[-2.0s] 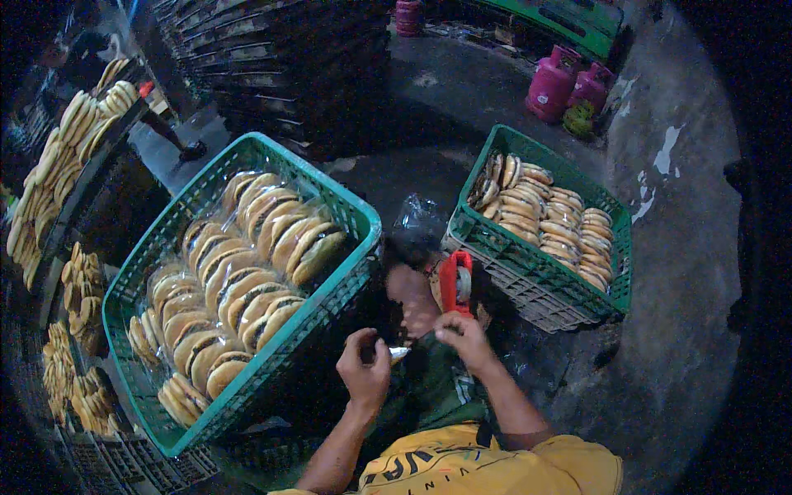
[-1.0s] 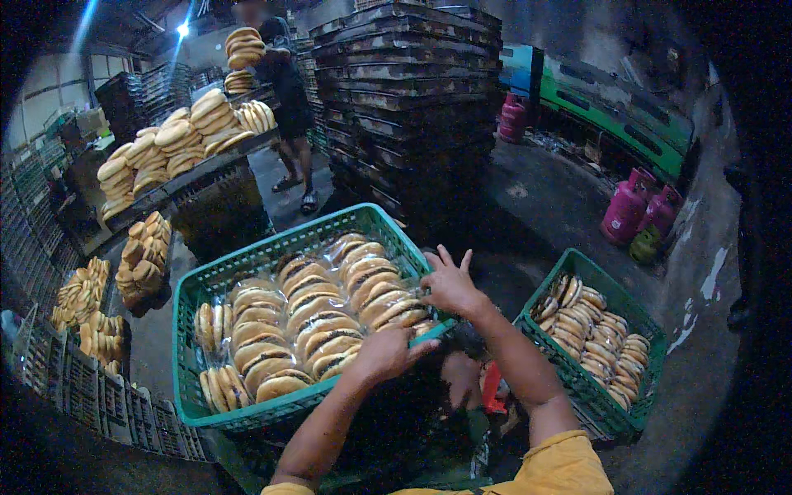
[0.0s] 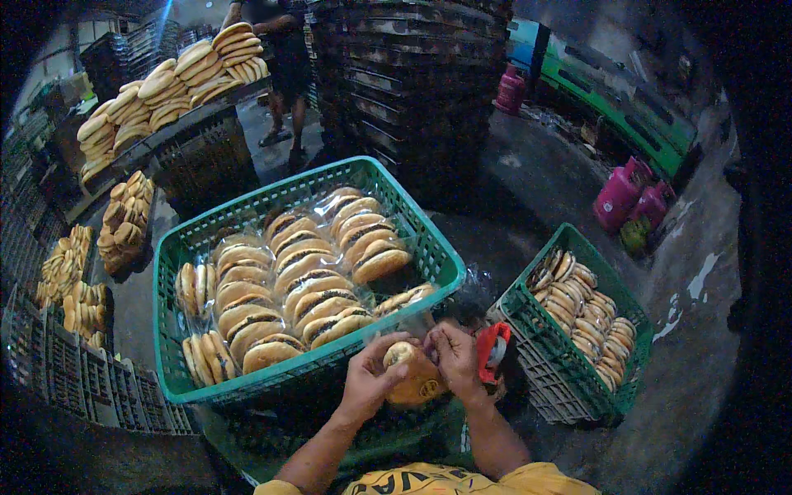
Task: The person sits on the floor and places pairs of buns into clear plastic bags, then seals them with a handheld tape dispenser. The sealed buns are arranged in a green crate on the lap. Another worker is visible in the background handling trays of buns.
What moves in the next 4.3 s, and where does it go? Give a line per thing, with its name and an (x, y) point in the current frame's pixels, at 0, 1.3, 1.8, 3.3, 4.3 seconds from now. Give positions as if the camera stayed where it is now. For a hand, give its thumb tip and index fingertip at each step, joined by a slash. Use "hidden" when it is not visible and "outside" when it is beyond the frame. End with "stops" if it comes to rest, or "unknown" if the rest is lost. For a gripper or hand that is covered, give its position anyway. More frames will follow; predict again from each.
bagged filled bun: (410, 374) (440, 376) (435, 386) (393, 284) (396, 284)
bagged filled bun: (381, 264) (381, 264) (381, 264) (387, 246) (409, 379)
left hand: (405, 370)/(401, 333) (441, 354)/(438, 355) (439, 368)/(436, 358) (377, 258)/(390, 257) (414, 373)/(412, 338)
right hand: (438, 332)/(431, 347) (449, 356)/(452, 354) (487, 374)/(486, 380) (405, 269)/(407, 256) (423, 338)/(412, 349)

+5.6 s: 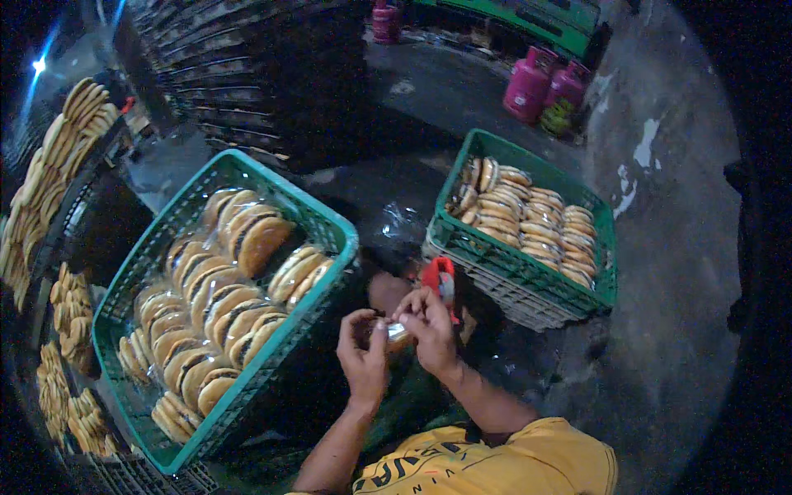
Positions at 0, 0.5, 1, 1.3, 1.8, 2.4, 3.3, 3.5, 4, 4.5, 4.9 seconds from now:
bagged filled bun: (395, 337) (386, 346) (390, 347) (378, 306) (291, 249) (277, 259) stops
bagged filled bun: (264, 245) (264, 245) (264, 245) (264, 245) (262, 237) (316, 338) (345, 377) (368, 379) (374, 355) (388, 349) (383, 352)
left hand: (377, 324)/(373, 317) (376, 333)/(364, 320) (388, 341)/(372, 327) (383, 330)/(353, 274) (299, 245)/(275, 242) (314, 344)/(296, 308) (315, 354)/(307, 331) (336, 341)/(340, 334) (359, 330)/(350, 318) (376, 332)/(368, 319) (372, 333)/(367, 321)
right hand: (406, 309)/(410, 311) (445, 332)/(450, 334) (391, 337)/(391, 323) (386, 297)/(386, 272) (263, 203)/(259, 195) (327, 297)/(324, 295) (338, 351)/(333, 345) (358, 344)/(355, 345) (381, 330)/(377, 324) (430, 297)/(432, 294) (446, 321)/(449, 324)

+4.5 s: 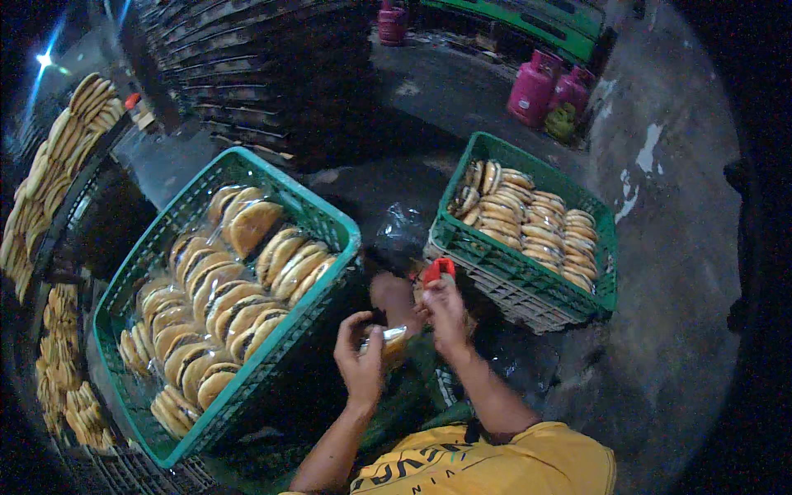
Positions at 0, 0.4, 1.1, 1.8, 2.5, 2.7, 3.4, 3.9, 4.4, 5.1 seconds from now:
bagged filled bun: (389, 346) (383, 350) (381, 342) (277, 236) (267, 242) stops
bagged filled bun: (254, 228) (254, 228) (254, 228) (255, 221) (304, 308) (333, 336) (350, 371) (368, 363) (370, 347) (381, 353)
left hand: (377, 329)/(369, 317) (372, 331)/(368, 319) (381, 327)/(358, 302) (282, 233)/(266, 230) (302, 314)/(279, 275) (318, 338)/(304, 292) (331, 348)/(328, 329) (353, 337)/(349, 328) (352, 331)/(352, 329) (371, 338)/(364, 328)
right hand: (431, 297)/(433, 294) (447, 322)/(449, 325) (390, 347)/(390, 321) (266, 198)/(263, 191) (321, 265)/(321, 271) (344, 284)/(346, 299) (347, 345)/(343, 337) (362, 328)/(365, 325) (366, 323)/(369, 321) (448, 324)/(453, 327)

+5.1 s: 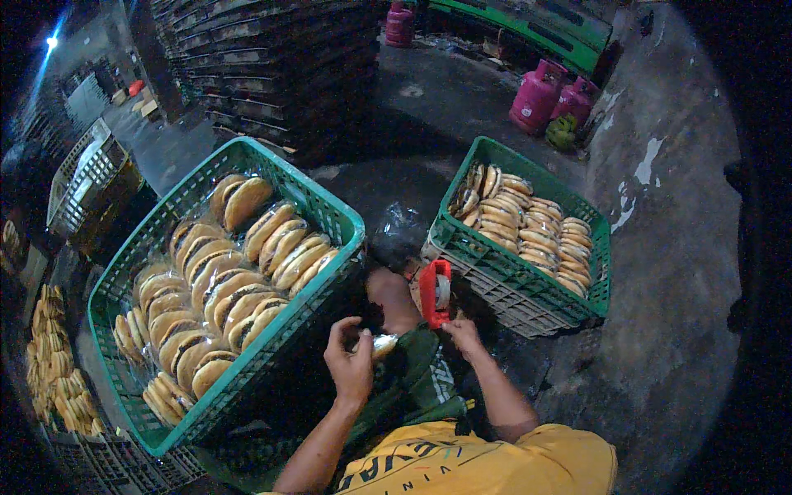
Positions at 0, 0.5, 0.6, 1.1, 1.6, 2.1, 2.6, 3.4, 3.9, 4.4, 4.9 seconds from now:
bagged filled bun: (377, 348) (392, 346) (389, 348) (250, 170) (254, 221) stops
bagged filled bun: (247, 202) (247, 202) (247, 202) (249, 200) (251, 199) (278, 233) (300, 332) (323, 355) (341, 371) (368, 364) (370, 339)
left hand: (369, 332)/(362, 321) (382, 337)/(376, 325) (377, 335)/(368, 322) (261, 194)/(243, 171) (259, 208)/(240, 192) (237, 276)/(223, 231) (329, 337)/(286, 307) (329, 360)/(313, 320) (329, 336)/(330, 322) (354, 324)/(355, 317) (360, 319)/(359, 317)
right hand: (443, 323)/(447, 327) (397, 336)/(398, 326) (391, 347)/(391, 330) (298, 218)/(309, 211) (295, 223)/(304, 217) (308, 236)/(295, 224) (338, 284)/(342, 296) (334, 297)/(341, 314) (346, 331)/(345, 329) (367, 313)/(370, 314) (372, 312)/(374, 310)

